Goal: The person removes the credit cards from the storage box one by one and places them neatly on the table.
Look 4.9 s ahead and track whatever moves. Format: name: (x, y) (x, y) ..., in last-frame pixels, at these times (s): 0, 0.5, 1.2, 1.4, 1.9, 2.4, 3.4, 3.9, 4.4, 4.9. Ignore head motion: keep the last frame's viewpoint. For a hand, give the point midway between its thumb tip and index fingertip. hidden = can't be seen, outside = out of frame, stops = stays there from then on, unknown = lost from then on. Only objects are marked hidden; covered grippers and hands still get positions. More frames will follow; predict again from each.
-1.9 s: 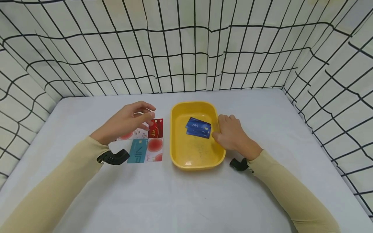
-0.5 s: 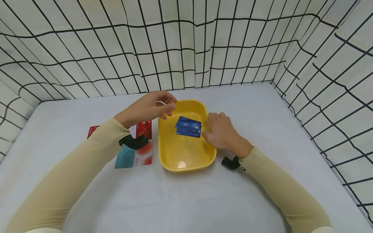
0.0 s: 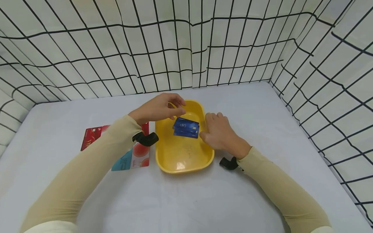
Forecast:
left hand: (178, 110) (183, 113) (183, 120) (184, 122) (186, 125) (187, 125) (184, 123) (181, 121) stops

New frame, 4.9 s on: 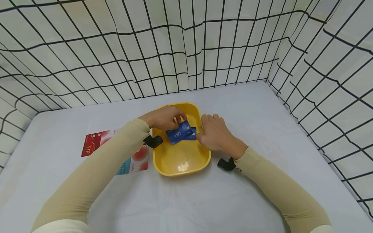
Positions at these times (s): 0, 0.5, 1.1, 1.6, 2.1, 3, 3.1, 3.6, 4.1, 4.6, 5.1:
blue VIP card: (180, 132) (181, 133) (179, 131) (178, 129) (176, 129) (166, 130) (164, 131) (151, 131) (137, 133) (129, 136) (118, 139)
left hand: (175, 123) (177, 125) (173, 123) (170, 121) (166, 120) (153, 123) (151, 123) (138, 123) (123, 126) (113, 129) (103, 132)

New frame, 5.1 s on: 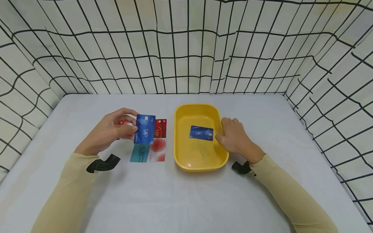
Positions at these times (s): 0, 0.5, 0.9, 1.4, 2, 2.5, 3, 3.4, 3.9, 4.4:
blue VIP card: (145, 129) (138, 131) (134, 135) (129, 140) (125, 144) (125, 145) (124, 147) stops
left hand: (132, 121) (126, 123) (123, 127) (118, 133) (114, 138) (115, 138) (114, 141) (113, 143) (111, 142) (112, 130)

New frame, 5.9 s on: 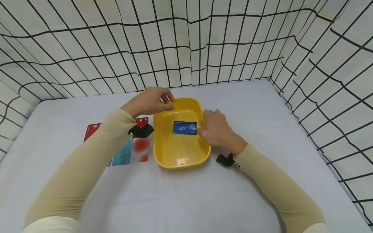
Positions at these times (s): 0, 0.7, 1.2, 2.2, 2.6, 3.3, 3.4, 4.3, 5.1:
blue VIP card: (185, 127) (185, 127) (185, 127) (185, 127) (184, 128) (184, 128) (184, 128) (180, 129) (177, 126)
left hand: (166, 106) (181, 115) (182, 121) (183, 124) (183, 126) (183, 128) (182, 127) (175, 121) (171, 119)

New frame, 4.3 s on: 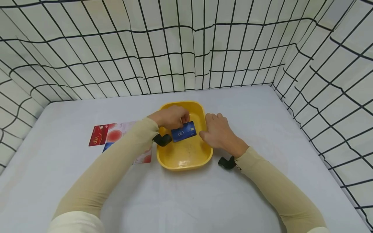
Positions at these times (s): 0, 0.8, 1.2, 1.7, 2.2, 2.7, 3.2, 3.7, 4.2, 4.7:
blue VIP card: (184, 131) (181, 128) (174, 125) (160, 122) (139, 122) (121, 125) (108, 134) (96, 142) (92, 149) (91, 152)
left hand: (179, 124) (175, 121) (166, 117) (149, 116) (127, 117) (108, 121) (95, 130) (83, 138) (78, 145) (77, 149)

